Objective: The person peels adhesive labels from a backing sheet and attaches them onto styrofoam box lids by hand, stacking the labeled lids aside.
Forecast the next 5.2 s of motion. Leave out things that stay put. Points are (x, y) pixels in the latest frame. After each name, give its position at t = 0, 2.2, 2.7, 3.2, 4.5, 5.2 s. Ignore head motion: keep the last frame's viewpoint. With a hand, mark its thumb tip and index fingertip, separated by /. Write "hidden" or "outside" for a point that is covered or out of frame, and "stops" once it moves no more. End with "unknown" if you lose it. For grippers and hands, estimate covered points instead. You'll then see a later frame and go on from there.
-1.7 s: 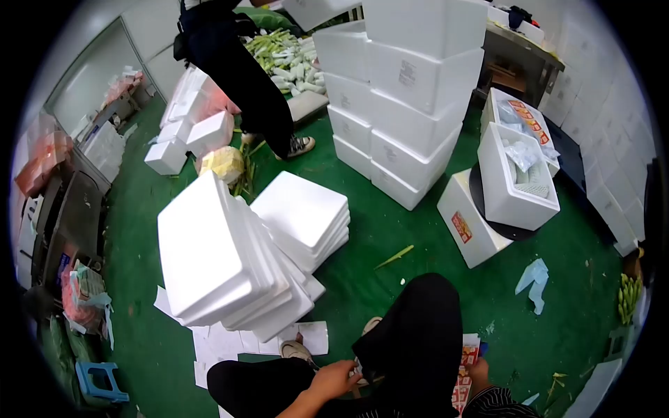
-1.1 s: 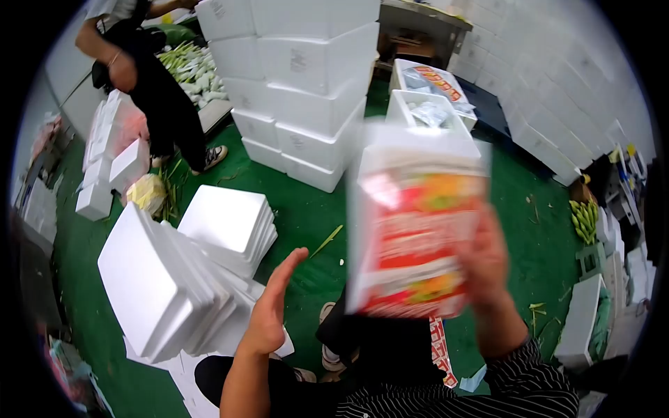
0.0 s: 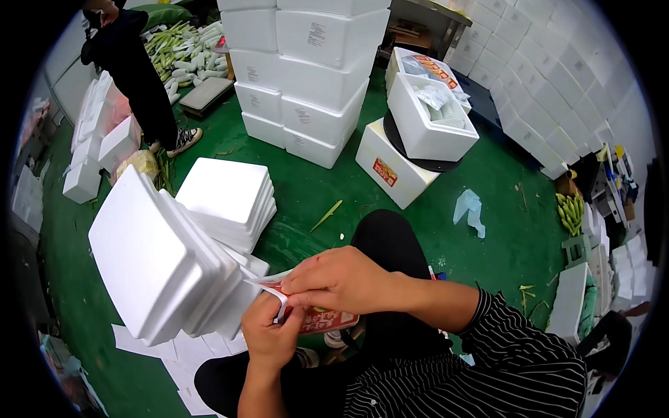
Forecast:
strip of red labels on white backing: (303, 303) hidden hidden (269, 276) (268, 253) (284, 264)
white styrofoam lid: (223, 189) (223, 189) (291, 198) (351, 206) (329, 185) (329, 185)
red fruit label: (280, 287) hidden hidden (356, 215) (344, 198) (344, 198)
red fruit label: hidden hidden hidden (291, 288) (274, 251) (233, 164)

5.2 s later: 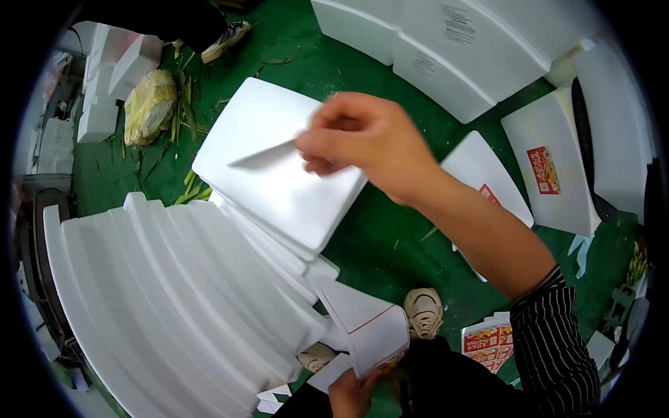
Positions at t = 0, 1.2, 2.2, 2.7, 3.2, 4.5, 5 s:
strip of red labels on white backing: (366, 326) (361, 331) (372, 345) (382, 316) (362, 340) (370, 343) (377, 326)
white styrofoam lid: (277, 162) (323, 170) (485, 202) (475, 223) stops
red fruit label: (267, 155) (317, 168) (486, 206) stops
red fruit label: hidden hidden hidden (361, 327) (368, 373) (360, 351) (369, 209)
right hand: (306, 135)/(312, 142) (299, 166)/(302, 120) (511, 219)/(525, 206) (399, 323)/(411, 269) (382, 369)/(377, 363) (382, 353)/(380, 350) (415, 168)/(402, 173)

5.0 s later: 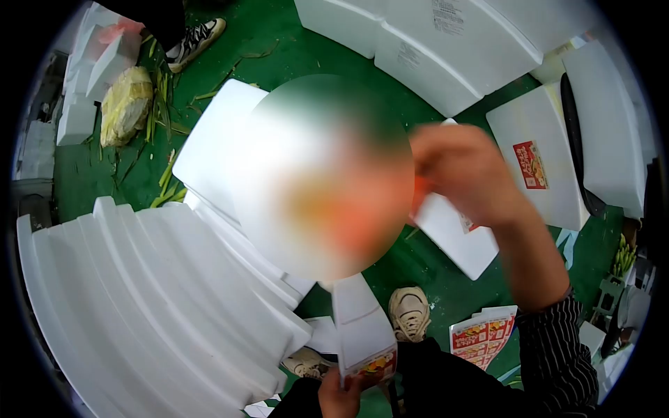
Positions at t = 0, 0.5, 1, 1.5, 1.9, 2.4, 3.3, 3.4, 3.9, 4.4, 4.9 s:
strip of red labels on white backing: (363, 329) (358, 299) (355, 307) (353, 305) (423, 324) (347, 315) (339, 316) (339, 314) (342, 316) (346, 316) (379, 292)
white styrofoam lid: (235, 157) (235, 157) (235, 157) (268, 161) (417, 173) (448, 186) stops
red fruit label: (350, 209) (252, 147) (267, 140) (263, 144) (435, 167) (460, 181) stops
red fruit label: hidden hidden hidden hidden hidden (355, 367) (330, 369) (331, 370) (333, 375) (343, 380) (408, 151)
red fruit label: hidden hidden hidden hidden hidden (384, 403) hidden hidden hidden hidden (372, 381)
left hand: (361, 376)/(351, 372) (367, 377)/(356, 365) (364, 377)/(354, 364) (363, 374)/(356, 362) (370, 382)/(361, 378) (350, 373)/(347, 369) (366, 387)/(354, 373) (365, 388)/(354, 372) (368, 392)/(357, 372) (374, 389)/(364, 376) (359, 383)/(352, 374)
right hand: (405, 162)/(389, 168) (270, 142)/(273, 138) (226, 180)/(222, 145) (288, 145)/(316, 103) (479, 164)/(482, 137) (406, 323)/(386, 285) (371, 388)/(367, 381) (371, 387)/(368, 381) (369, 387)/(365, 381) (370, 381)/(364, 377) (459, 167)/(439, 175)

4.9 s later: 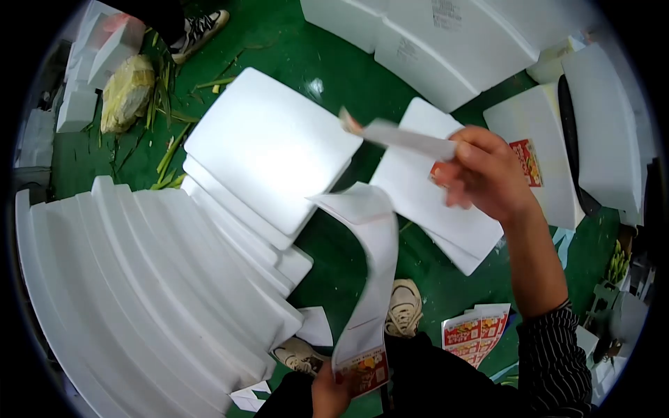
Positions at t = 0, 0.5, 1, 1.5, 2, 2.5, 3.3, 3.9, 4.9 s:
strip of red labels on white backing: (371, 282) (380, 298) (365, 297) (369, 305) (398, 303) hidden outside hidden outside
white styrofoam lid: (274, 149) (274, 149) (274, 149) (282, 141) (353, 132) (455, 171) stops
red fruit label: (402, 138) (260, 141) (277, 135) (279, 134) (354, 137) (465, 177) stops
red fruit label: (363, 373) hidden hidden hidden hidden hidden hidden hidden outside
left hand: (349, 374)/(342, 364) (359, 370)/(352, 357) (355, 366)/(348, 354) (362, 371)/(355, 358) (367, 385)/(366, 370) unknown
right hand: (450, 152)/(432, 159) (277, 138)/(278, 132) (239, 168)/(235, 140) (303, 115)/(335, 82) (415, 106)/(416, 73) unknown

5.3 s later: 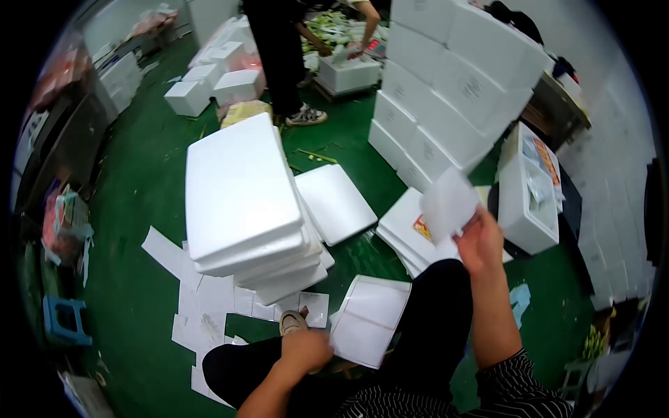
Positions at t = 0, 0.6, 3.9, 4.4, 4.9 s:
strip of red labels on white backing: (368, 319) (339, 279) stops
strip of red labels on white backing: hidden hidden hidden (380, 276) (355, 265)
white styrofoam lid: (238, 188) (246, 190) (420, 228) stops
red fruit label: (450, 204) (243, 178) (423, 227) stops
red fruit label: hidden hidden hidden (396, 249) (381, 264)
left hand: (331, 348)/(320, 344) (249, 253)/(229, 229) unknown
right hand: (478, 203)/(466, 199) (234, 176)/(222, 174) unknown

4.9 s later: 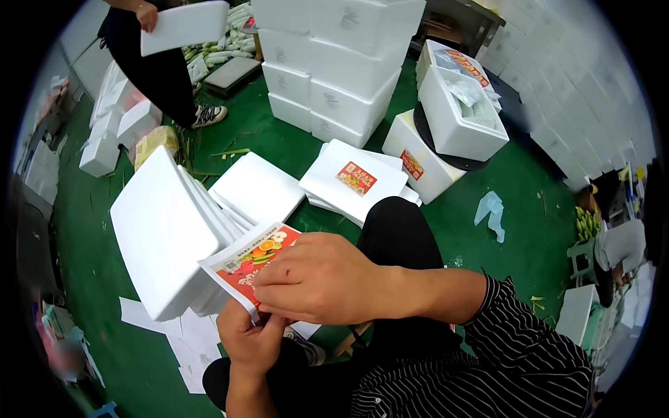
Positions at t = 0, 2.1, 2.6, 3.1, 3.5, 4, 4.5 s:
strip of red labels on white backing: (251, 266) hidden hidden (262, 278) (260, 224) (278, 256) (296, 267)
white styrofoam lid: (257, 190) (257, 190) (296, 177) (348, 160) (372, 174) stops
red fruit label: (254, 263) hidden hidden (356, 160) (377, 173) stops

